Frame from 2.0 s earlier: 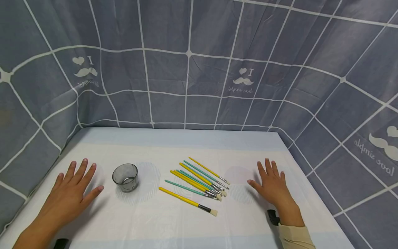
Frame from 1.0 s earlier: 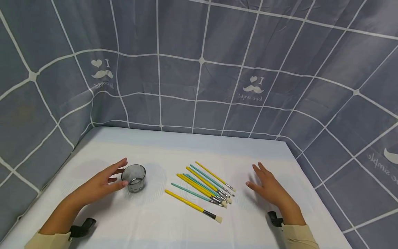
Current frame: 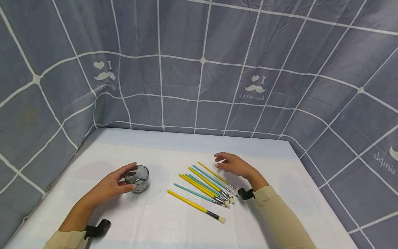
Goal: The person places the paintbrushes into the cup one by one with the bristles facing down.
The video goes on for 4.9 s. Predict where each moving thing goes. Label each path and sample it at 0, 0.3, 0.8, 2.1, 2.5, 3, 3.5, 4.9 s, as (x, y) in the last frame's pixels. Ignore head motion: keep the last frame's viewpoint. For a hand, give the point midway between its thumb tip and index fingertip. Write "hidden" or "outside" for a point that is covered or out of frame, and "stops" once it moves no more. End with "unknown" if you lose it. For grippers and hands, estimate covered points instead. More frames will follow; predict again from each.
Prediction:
thin yellow paintbrush: (217, 176) (217, 176) (217, 176) (217, 176) (218, 176) (219, 173) (217, 170) (191, 162)
right hand: (213, 161) (206, 161) (201, 160) (199, 166) (200, 166) (202, 161) (201, 154) (190, 135)

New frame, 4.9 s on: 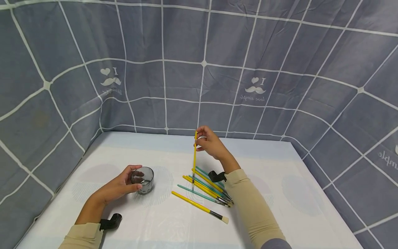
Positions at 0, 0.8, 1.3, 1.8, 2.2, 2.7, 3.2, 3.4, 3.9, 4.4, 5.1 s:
thin yellow paintbrush: (195, 162) (183, 149) (176, 143) (164, 151) (153, 163) (149, 165) stops
right hand: (193, 136) (190, 128) (186, 124) (176, 132) (160, 143) (153, 144) (156, 147) (160, 148) (178, 149) (193, 155) (197, 169)

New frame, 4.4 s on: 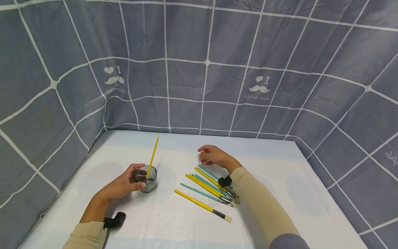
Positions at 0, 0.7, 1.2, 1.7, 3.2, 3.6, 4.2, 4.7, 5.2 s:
long teal paintbrush: (220, 181) (220, 181) (220, 180) (220, 179) (209, 169) (194, 163) (180, 158) (169, 147) (160, 153)
right hand: (196, 155) (199, 168) (199, 170) (200, 168) (193, 147) (188, 139) (178, 133) (175, 123) (169, 127)

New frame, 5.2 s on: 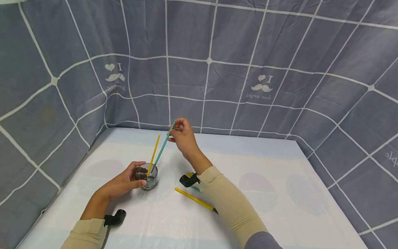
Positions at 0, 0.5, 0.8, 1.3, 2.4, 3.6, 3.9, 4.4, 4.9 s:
long teal paintbrush: (161, 151) (157, 159) (156, 159) stops
right hand: (170, 126) (161, 136) (160, 138) (157, 139) (178, 144) (198, 166) (198, 168) stops

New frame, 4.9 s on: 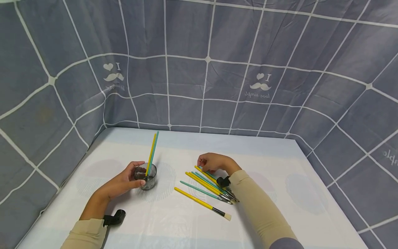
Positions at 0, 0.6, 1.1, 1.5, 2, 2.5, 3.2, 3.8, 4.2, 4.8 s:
thin teal paintbrush: (219, 182) (220, 176) (218, 170) (210, 161) (199, 158) (189, 154) (171, 149) (158, 164) (156, 167) (155, 167)
right hand: (198, 170) (201, 162) (201, 150) (199, 140) (194, 135) (190, 130) (179, 126) (160, 143) (158, 146) (163, 145)

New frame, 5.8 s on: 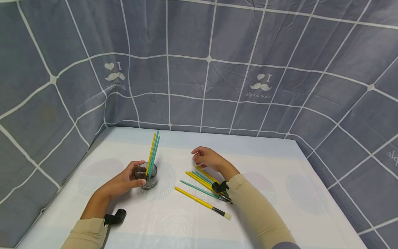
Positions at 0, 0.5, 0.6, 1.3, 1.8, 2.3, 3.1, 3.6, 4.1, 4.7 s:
thick yellow paintbrush: (217, 183) (217, 183) (217, 183) (217, 183) (217, 182) (216, 179) (210, 166) (203, 164) (194, 159) (181, 149)
right hand: (190, 157) (196, 165) (196, 167) (196, 170) (196, 170) (197, 164) (196, 145) (195, 138) (192, 133) (186, 125)

